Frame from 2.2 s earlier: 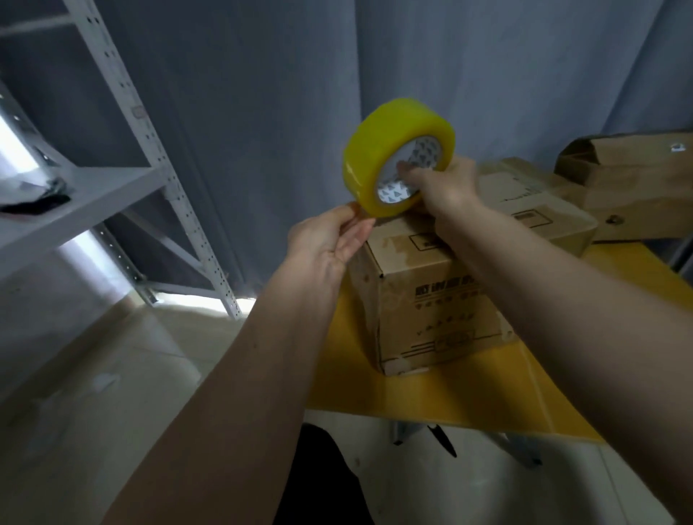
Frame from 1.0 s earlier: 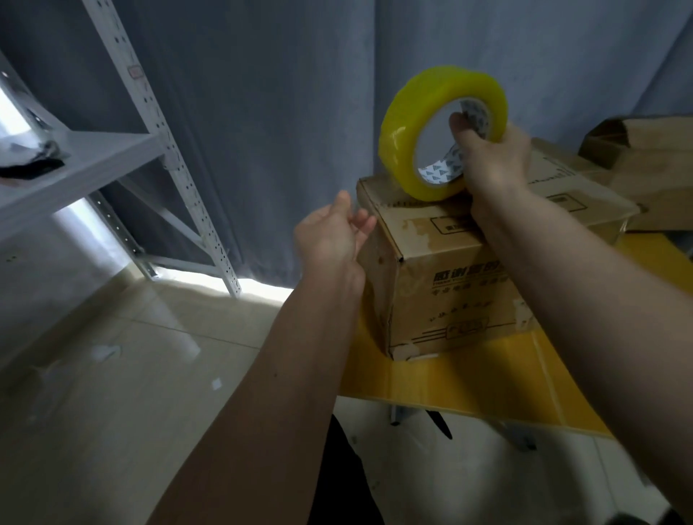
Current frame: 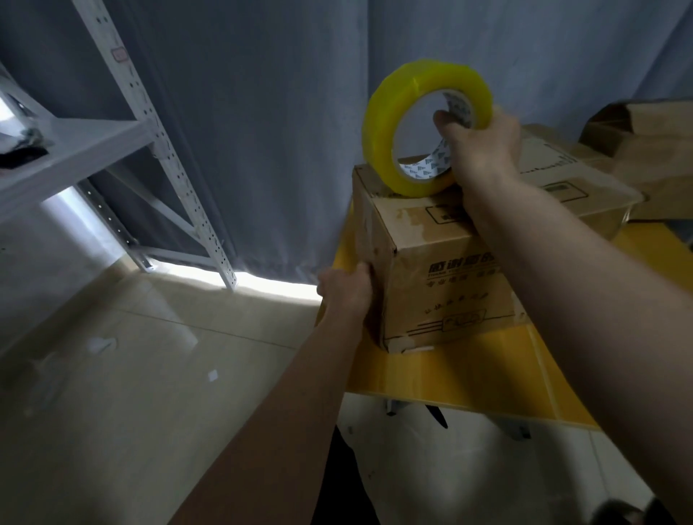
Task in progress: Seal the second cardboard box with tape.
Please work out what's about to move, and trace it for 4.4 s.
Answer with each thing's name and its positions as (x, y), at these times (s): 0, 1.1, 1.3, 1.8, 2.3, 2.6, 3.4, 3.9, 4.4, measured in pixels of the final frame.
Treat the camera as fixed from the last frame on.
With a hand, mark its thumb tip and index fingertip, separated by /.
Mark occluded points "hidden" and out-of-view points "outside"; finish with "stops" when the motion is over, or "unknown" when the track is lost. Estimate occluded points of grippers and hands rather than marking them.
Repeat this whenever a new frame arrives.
yellow packing tape roll: (428, 129) (462, 130) (471, 129) (515, 123) (515, 115) (516, 117) (504, 127) (472, 129) (518, 123)
cardboard box with tree print: (484, 249) (490, 250) (493, 251) (489, 251) (491, 252) (489, 252) (491, 253) (469, 248) (473, 246)
left hand: (359, 262)/(340, 272) (424, 202)/(371, 135) (422, 202)/(374, 136) (415, 201)/(377, 140) (404, 202)/(385, 143) (406, 201)/(390, 148) (537, 243)/(447, 183) (501, 249)/(432, 186) (502, 246)/(427, 158)
right hand: (433, 108)/(445, 109) (463, 117)/(474, 127) (474, 114)/(489, 122) (517, 99)/(525, 100) (525, 100)/(527, 97) (516, 112)/(531, 109) (505, 137)/(519, 134) (484, 127)/(497, 126) (530, 113)/(540, 113)

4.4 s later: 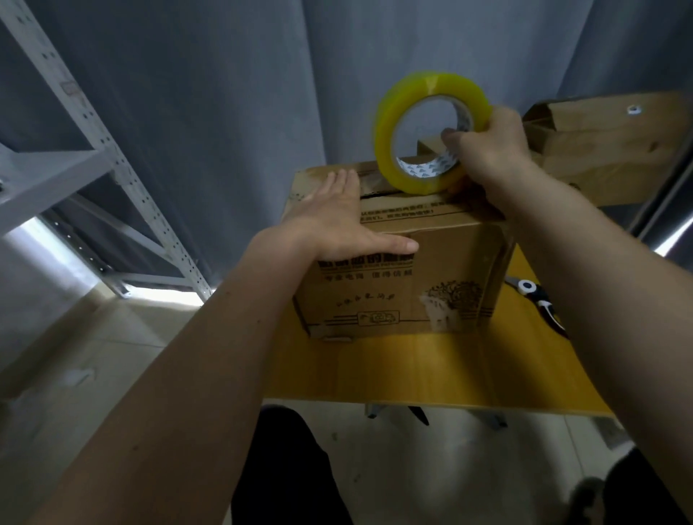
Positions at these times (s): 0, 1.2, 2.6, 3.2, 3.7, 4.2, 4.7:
yellow packing tape roll: (432, 133) (474, 128) (479, 126) (505, 121) (482, 128) (475, 128) (516, 122)
left hand: (415, 249)/(356, 170) (422, 248)/(375, 166) (466, 243)/(403, 172) (466, 244)/(404, 168) (479, 245)/(429, 180) (508, 237)/(430, 197) (510, 238)/(443, 168)
right hand: (437, 124)/(452, 122) (476, 127)/(505, 133) (499, 132)/(501, 131) (526, 120)/(566, 97) (487, 143)/(494, 138) (493, 136)/(494, 147) (536, 119)/(525, 140)

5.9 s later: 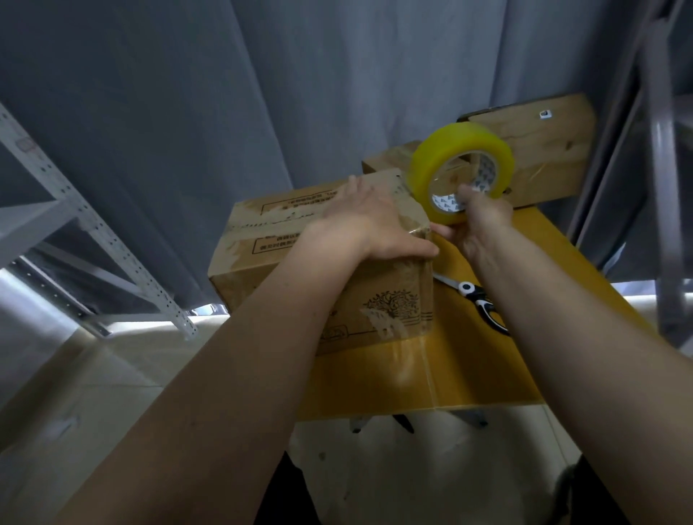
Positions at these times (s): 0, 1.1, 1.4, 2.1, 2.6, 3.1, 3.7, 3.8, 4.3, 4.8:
yellow packing tape roll: (462, 173) (467, 210) (457, 205) (440, 151) (306, 83) (268, 119) (319, 100) (327, 99) (325, 99) (362, 87)
cardboard box with tree print: (327, 264) (336, 261) (328, 263) (315, 244) (342, 245) (330, 256) (333, 250) (334, 248) (341, 249) (340, 244)
left hand: (438, 250)/(380, 188) (318, 205)/(266, 196) (275, 208)/(244, 203) (208, 224)/(198, 214) (258, 227)/(241, 216) (279, 185)/(226, 138) (280, 187)/(237, 143) (281, 188)/(243, 145) (329, 156)/(280, 142) (325, 161)/(266, 129)
right hand: (452, 187)/(460, 194) (431, 225)/(422, 243) (420, 219)/(398, 242) (406, 176)/(409, 201) (324, 100)/(354, 127) (287, 122)/(320, 143) (333, 81)/(354, 99) (342, 77)/(362, 96) (317, 125)/(357, 125) (366, 73)/(392, 85)

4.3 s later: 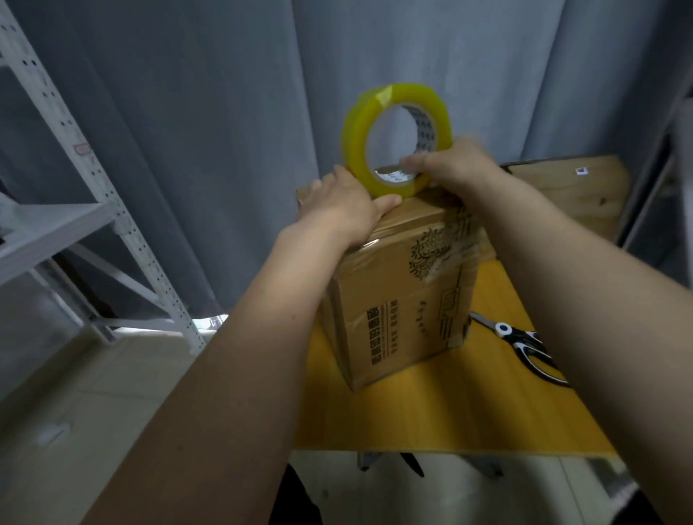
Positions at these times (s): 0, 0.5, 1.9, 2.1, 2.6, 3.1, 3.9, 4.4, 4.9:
yellow packing tape roll: (397, 141) (430, 134) (458, 129) (480, 132) (494, 154) (486, 201) (421, 126) (318, 216) (345, 208)
cardboard box with tree print: (395, 279) (395, 275) (388, 273) (387, 273) (390, 272) (383, 273) (368, 267) (407, 307) (409, 306)
left hand: (399, 192)/(347, 174) (395, 196)/(337, 161) (440, 187)/(368, 154) (439, 188)/(369, 157) (441, 188)/(373, 157) (425, 177)/(365, 155) (299, 220)/(276, 223) (325, 273)/(303, 235) (330, 265)/(308, 230)
right hand: (390, 163)/(420, 166) (440, 123)/(457, 134) (465, 120)/(466, 128) (486, 129)/(485, 134) (504, 145)/(504, 147) (451, 221)/(449, 228) (404, 160)/(405, 167) (337, 215)/(341, 227) (357, 204)/(361, 209)

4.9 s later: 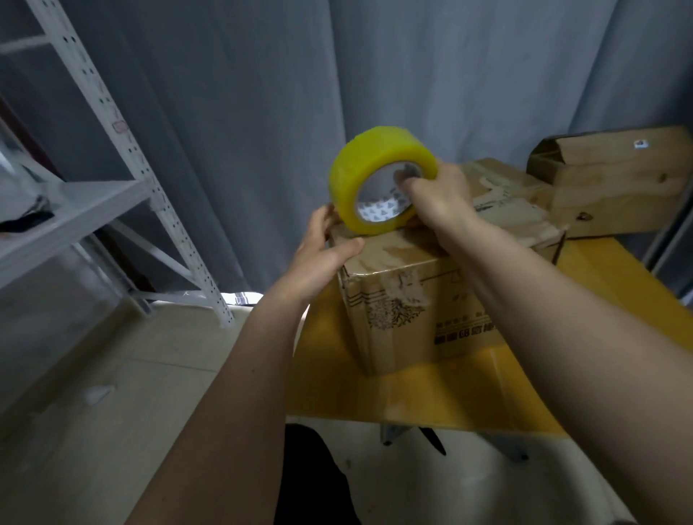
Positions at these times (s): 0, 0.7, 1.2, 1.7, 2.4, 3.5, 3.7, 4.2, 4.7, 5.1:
yellow packing tape roll: (382, 181) (433, 175) (430, 177) (436, 178) (461, 170) (468, 176) (481, 171) (488, 169) (533, 156) (527, 159)
left hand: (367, 239)/(343, 204) (361, 237)/(351, 206) (422, 227)/(377, 181) (427, 228)/(383, 191) (417, 224)/(404, 194) (485, 251)/(431, 213) (485, 258)/(428, 211) (489, 263)/(443, 213) (495, 263)/(442, 208) (474, 266)/(440, 210)
right hand: (396, 176)/(399, 183) (437, 161)/(455, 179) (426, 179)/(441, 180) (460, 186)/(462, 186) (476, 139)/(485, 146) (474, 175)/(484, 163) (490, 162)/(511, 146) (504, 144)/(507, 157) (542, 139)/(554, 139) (548, 139)/(537, 158)

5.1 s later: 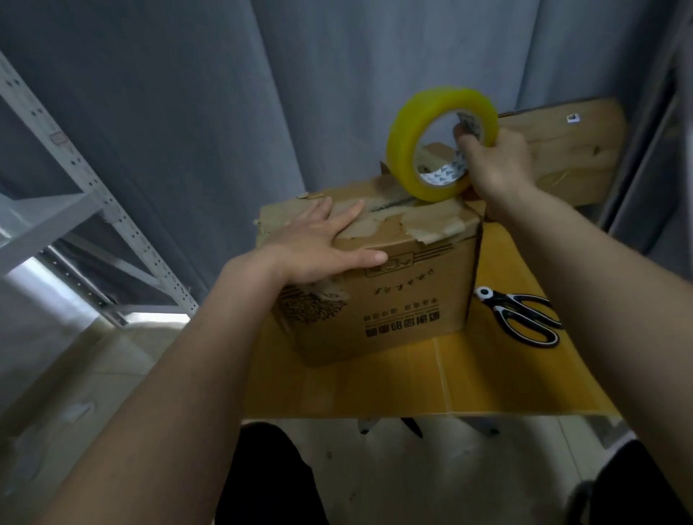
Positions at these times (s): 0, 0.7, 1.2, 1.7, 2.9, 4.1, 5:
yellow packing tape roll: (443, 144) (415, 130) (429, 140) (474, 145) (502, 189) (488, 228) (468, 247)
cardboard box with tree print: (370, 268) (359, 269) (363, 268) (361, 266) (365, 262) (359, 260) (337, 270)
left hand: (385, 258)/(364, 202) (424, 215)/(367, 192) (425, 203)/(376, 192) (424, 203)/(385, 187) (453, 212)/(407, 183) (481, 229)/(466, 181) (450, 230)/(448, 211)
right hand: (458, 123)/(454, 142) (428, 100)/(437, 119) (432, 119)/(442, 119) (489, 128)/(501, 124) (511, 191)/(516, 180) (460, 238)/(460, 246) (459, 260)/(466, 264)

